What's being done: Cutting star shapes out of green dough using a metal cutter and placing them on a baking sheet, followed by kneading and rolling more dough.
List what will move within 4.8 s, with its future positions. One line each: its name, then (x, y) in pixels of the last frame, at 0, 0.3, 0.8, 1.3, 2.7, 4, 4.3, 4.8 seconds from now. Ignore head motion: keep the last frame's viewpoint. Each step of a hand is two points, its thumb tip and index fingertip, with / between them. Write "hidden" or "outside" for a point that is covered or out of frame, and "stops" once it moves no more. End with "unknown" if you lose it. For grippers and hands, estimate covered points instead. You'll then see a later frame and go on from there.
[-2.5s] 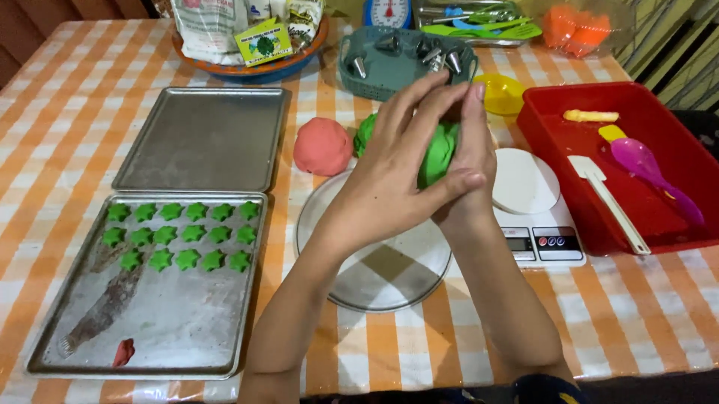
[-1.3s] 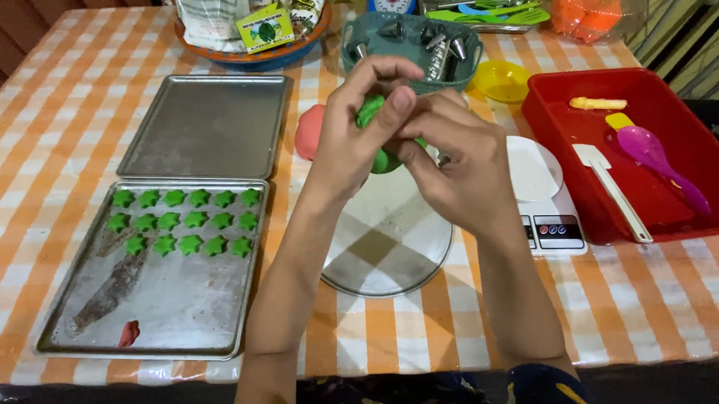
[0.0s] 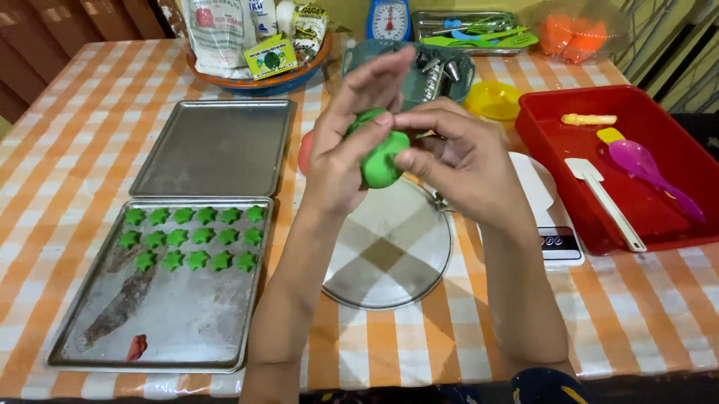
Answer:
smooth green dough ball: (383, 156) (393, 177) (394, 195) (411, 184) (376, 162) (410, 145) (425, 167) (410, 171)
left hand: (394, 118)/(397, 61) (403, 126)/(406, 47) (379, 97)/(427, 87) (373, 106)/(424, 102) (337, 83)/(359, 67) (396, 115)/(409, 138) (376, 122)/(417, 144) (370, 118)/(388, 58)
right hand: (396, 159)/(390, 122) (410, 133)/(391, 126) (407, 122)/(408, 172) (470, 113)/(415, 162) (379, 129)/(382, 85) (447, 109)/(414, 104) (488, 112)/(424, 137) (452, 104)/(432, 131)

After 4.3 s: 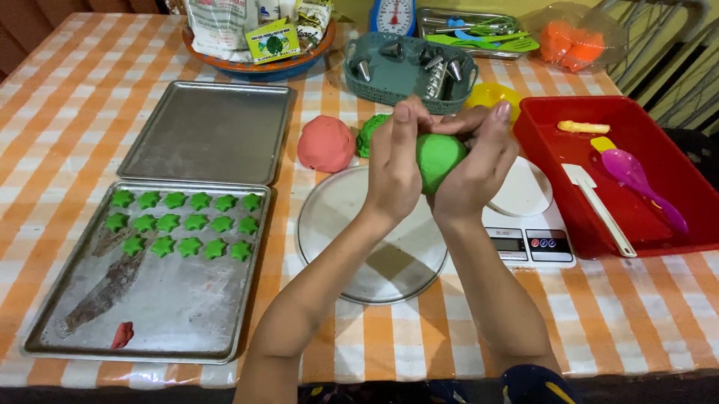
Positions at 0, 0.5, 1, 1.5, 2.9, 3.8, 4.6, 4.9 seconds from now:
smooth green dough ball: (439, 162) (424, 164) (455, 155) (428, 159) (422, 114) (403, 172) (403, 139) (410, 137)
left hand: (394, 112)/(431, 138) (393, 107)/(409, 47) (491, 155)/(502, 117) (408, 101)/(439, 116) (392, 91)/(418, 87) (400, 87)/(397, 155) (423, 157)/(397, 123) (430, 152)/(414, 106)
right hand: (508, 110)/(439, 131) (471, 99)/(448, 125) (516, 94)/(480, 98) (521, 85)/(484, 71) (424, 115)/(437, 97) (424, 116)/(412, 163) (434, 112)/(434, 145) (445, 90)/(426, 106)

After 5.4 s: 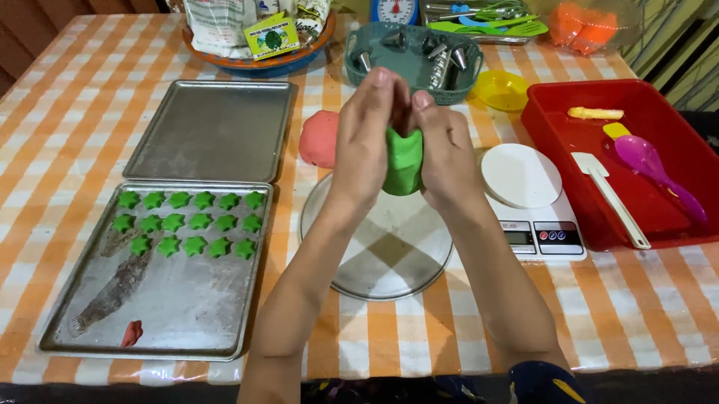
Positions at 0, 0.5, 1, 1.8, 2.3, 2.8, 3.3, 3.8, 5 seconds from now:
smooth green dough ball: (403, 160) (405, 166) (427, 107) (406, 191) (392, 168) (442, 159) (434, 160) (423, 135) (428, 161)
left hand: (386, 74)/(401, 112) (371, 76)/(408, 89) (386, 71)/(402, 94) (426, 116)/(389, 162) (339, 78)/(388, 31) (453, 160)/(460, 124) (465, 171)/(458, 144) (444, 105)/(454, 102) (435, 99)/(434, 146)
right hand: (419, 97)/(422, 140) (420, 104)/(421, 140) (485, 129)/(456, 82) (427, 162)/(435, 195) (406, 146)/(381, 139) (502, 117)/(458, 128) (478, 110)/(467, 95) (449, 92)/(454, 45) (468, 82)/(460, 37)

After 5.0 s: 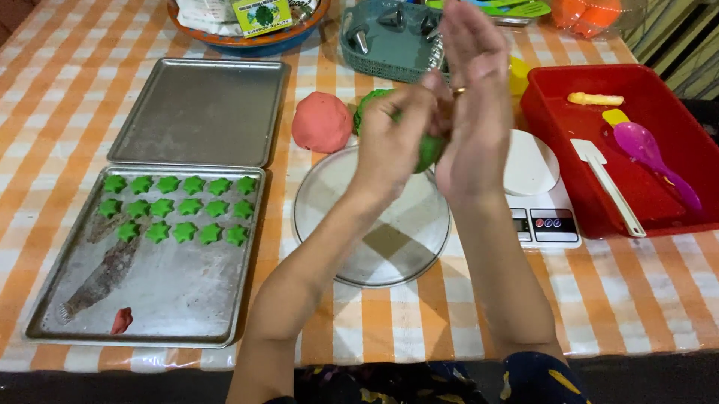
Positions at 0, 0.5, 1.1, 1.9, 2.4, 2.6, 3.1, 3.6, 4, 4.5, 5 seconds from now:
smooth green dough ball: (425, 146) (402, 159) (387, 193) (374, 222) (354, 200) (381, 225) (382, 208) (382, 193) (385, 194) (389, 196) (393, 198)
left hand: (434, 80)/(431, 131) (366, 132)/(349, 77) (370, 274)/(345, 227) (376, 287)/(346, 231) (370, 282)/(338, 235) (371, 286)/(340, 236) (364, 279)/(335, 234) stops
right hand: (469, 61)/(461, 11) (396, 135)/(358, 107) (307, 219)/(303, 181) (346, 222)/(345, 184) (319, 207)/(323, 169) (356, 235)/(353, 185) (315, 201)/(319, 161) (358, 163)/(365, 131) (344, 227)/(336, 193) (304, 200)/(311, 168) (378, 177)/(382, 143)

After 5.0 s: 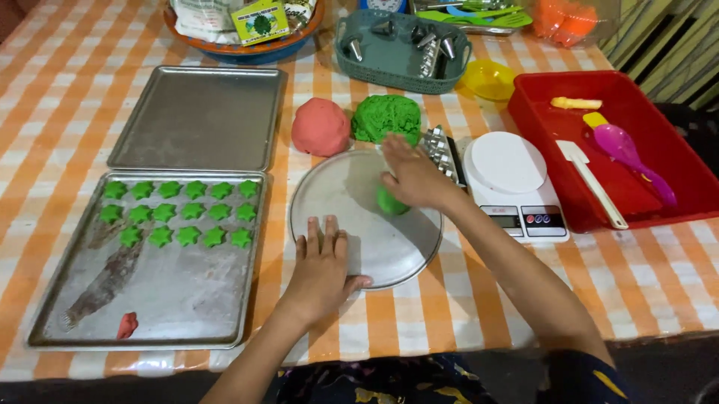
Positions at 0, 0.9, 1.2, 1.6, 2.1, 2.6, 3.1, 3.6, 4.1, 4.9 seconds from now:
smooth green dough ball: (394, 198) (380, 192) (368, 241) (372, 190) (389, 217) (360, 198) (387, 221) (374, 215) (374, 216) (371, 196)
right hand: (380, 178)/(383, 145) (355, 169)/(345, 144) (340, 246)/(332, 206) (327, 164)/(326, 134) (367, 216)/(363, 176) (330, 193)/(328, 170) (386, 238)/(364, 225) (350, 204)/(338, 185) (334, 189)/(330, 169) (313, 176)/(322, 136)

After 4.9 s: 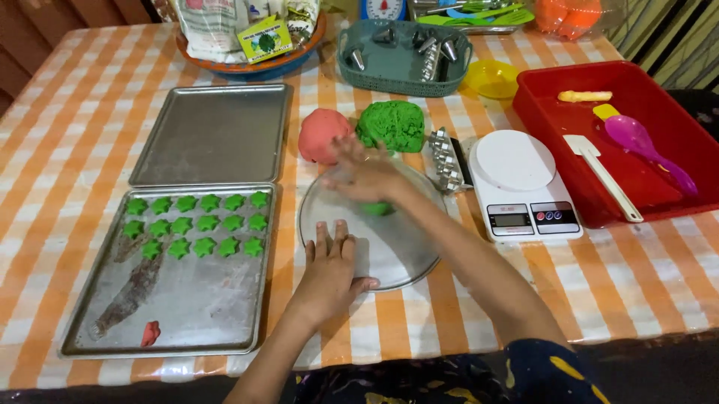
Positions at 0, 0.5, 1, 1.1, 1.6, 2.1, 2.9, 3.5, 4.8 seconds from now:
smooth green dough ball: (377, 201) (404, 203) (390, 203) (388, 203) (374, 203) (395, 205) (401, 204) (366, 220) (378, 210)
right hand: (320, 184)/(327, 145) (381, 185)/(382, 155) (340, 253)/(326, 207) (365, 252)/(348, 213) (322, 185)/(314, 156) (367, 196)/(370, 147) (389, 188)/(388, 159) (337, 221)/(330, 184) (609, 165)/(586, 143)

